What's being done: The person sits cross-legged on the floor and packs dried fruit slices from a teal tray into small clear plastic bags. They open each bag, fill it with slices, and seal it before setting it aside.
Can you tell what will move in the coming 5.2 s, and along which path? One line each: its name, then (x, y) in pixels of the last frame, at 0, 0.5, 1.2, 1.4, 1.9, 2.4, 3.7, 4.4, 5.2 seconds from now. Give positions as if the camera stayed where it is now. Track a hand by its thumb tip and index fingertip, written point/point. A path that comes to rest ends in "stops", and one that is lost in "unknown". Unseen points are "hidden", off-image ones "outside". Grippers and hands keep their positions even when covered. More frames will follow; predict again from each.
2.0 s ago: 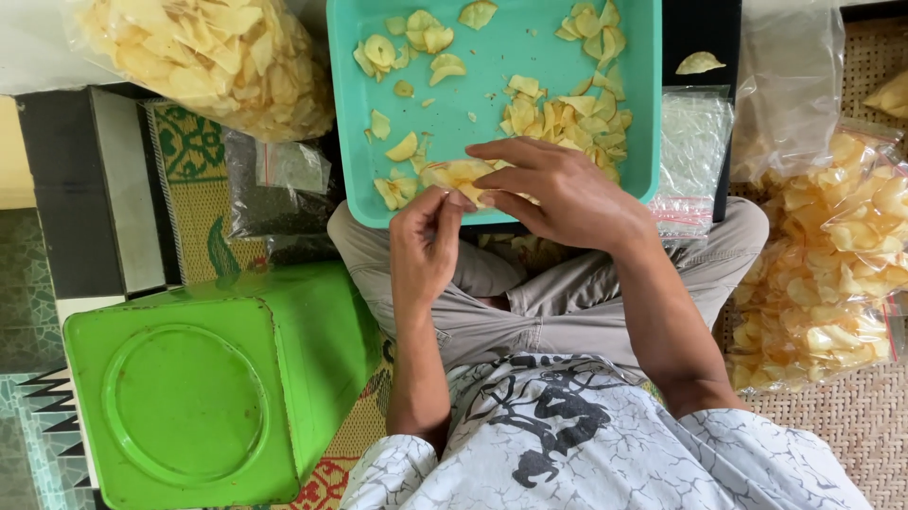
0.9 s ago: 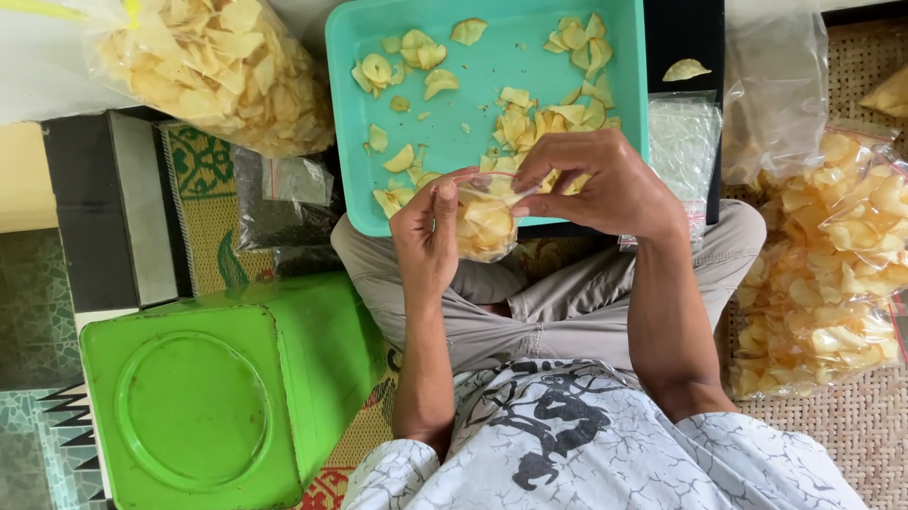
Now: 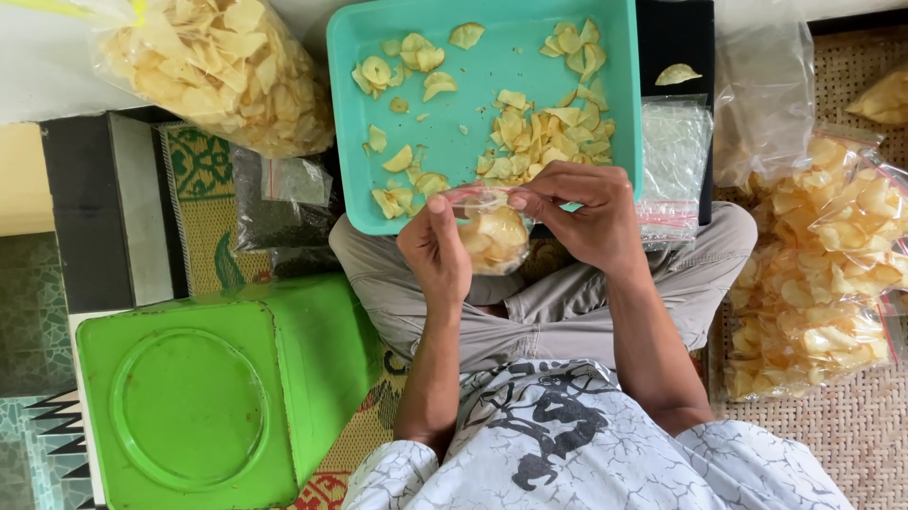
small clear zip bag of dried slices: (494, 234) (507, 258) (514, 244) (511, 253) (511, 242) (512, 238) (528, 230) (522, 228) (516, 226)
left hand: (445, 203)/(467, 227) (489, 205)/(502, 214) (500, 216)/(505, 215) (493, 213)/(499, 217) (486, 212)/(492, 205) (500, 210)/(504, 207) (516, 192)/(515, 193) (511, 189)/(513, 186) (495, 198)/(506, 190)
right hand: (510, 192)/(510, 200) (518, 201)/(524, 217) (513, 207)/(512, 213) (512, 210)/(511, 216) (520, 201)/(525, 213) (515, 205)/(513, 208) (529, 183)/(533, 190) (518, 195)/(522, 186) (530, 197)/(529, 188)

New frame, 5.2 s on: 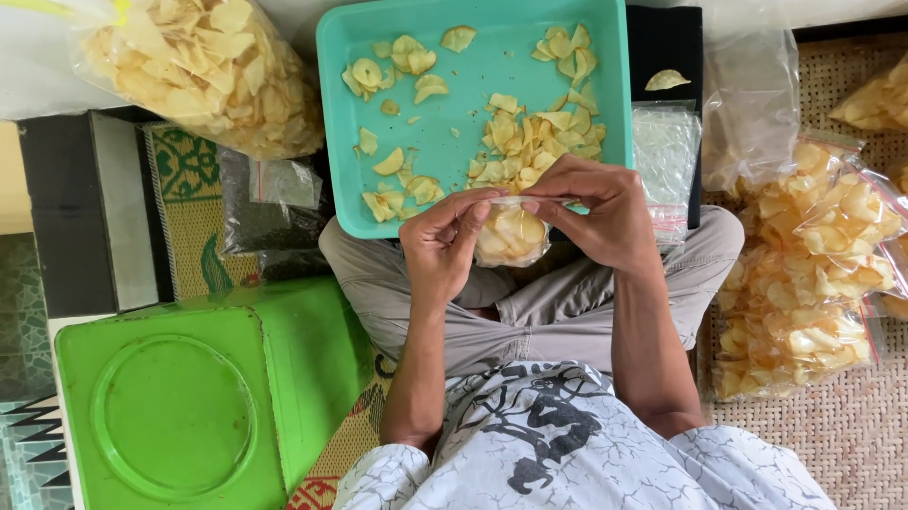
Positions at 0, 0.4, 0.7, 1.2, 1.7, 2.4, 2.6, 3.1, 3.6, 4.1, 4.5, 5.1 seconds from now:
small clear zip bag of dried slices: (511, 232) (524, 245) (524, 254) (522, 252) (529, 263) (519, 252) (515, 231) (518, 217) (527, 238) (526, 234) (517, 229) (527, 236)
left hand: (490, 204)/(501, 197) (512, 211)/(513, 206) (507, 208)/(512, 210) (501, 210)/(507, 212) (509, 207)/(520, 213) (478, 196)/(503, 206) (474, 198)/(499, 197) (502, 199)/(507, 185) (519, 212)/(522, 211) (522, 213)/(525, 209) (502, 203)/(505, 197) (510, 204)/(514, 201)
right hand: (525, 203)/(524, 195) (529, 201)/(529, 206) (520, 210)/(528, 208) (531, 205)/(532, 209) (525, 210)/(524, 215) (551, 187)/(552, 196) (554, 182)/(557, 187) (543, 183)/(544, 183) (530, 204)/(533, 203) (533, 200)/(531, 208) (546, 188)/(541, 191) (542, 194)/(540, 197)

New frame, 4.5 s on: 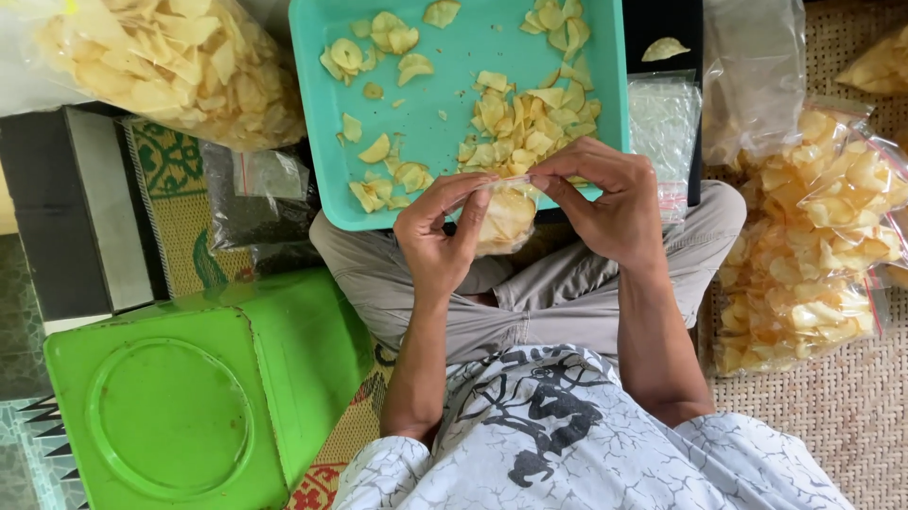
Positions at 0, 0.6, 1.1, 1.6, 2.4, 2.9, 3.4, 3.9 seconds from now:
small clear zip bag of dried slices: (505, 215) (516, 222) (507, 253) (527, 235) (517, 216) (502, 204) (496, 206) (520, 220)
left hand: (488, 188)/(492, 182) (497, 190)/(501, 186) (507, 193)/(512, 203) (488, 197)/(491, 201) (510, 191)/(509, 185) (477, 175)/(482, 171) (465, 172)/(465, 163) (522, 181)/(510, 169)
right hand: (535, 170)/(529, 174) (531, 177)/(529, 180) (515, 197)/(525, 216) (542, 195)/(554, 213) (511, 191)/(520, 191) (519, 176)/(525, 176) (540, 168)/(546, 164) (512, 176)/(519, 174)

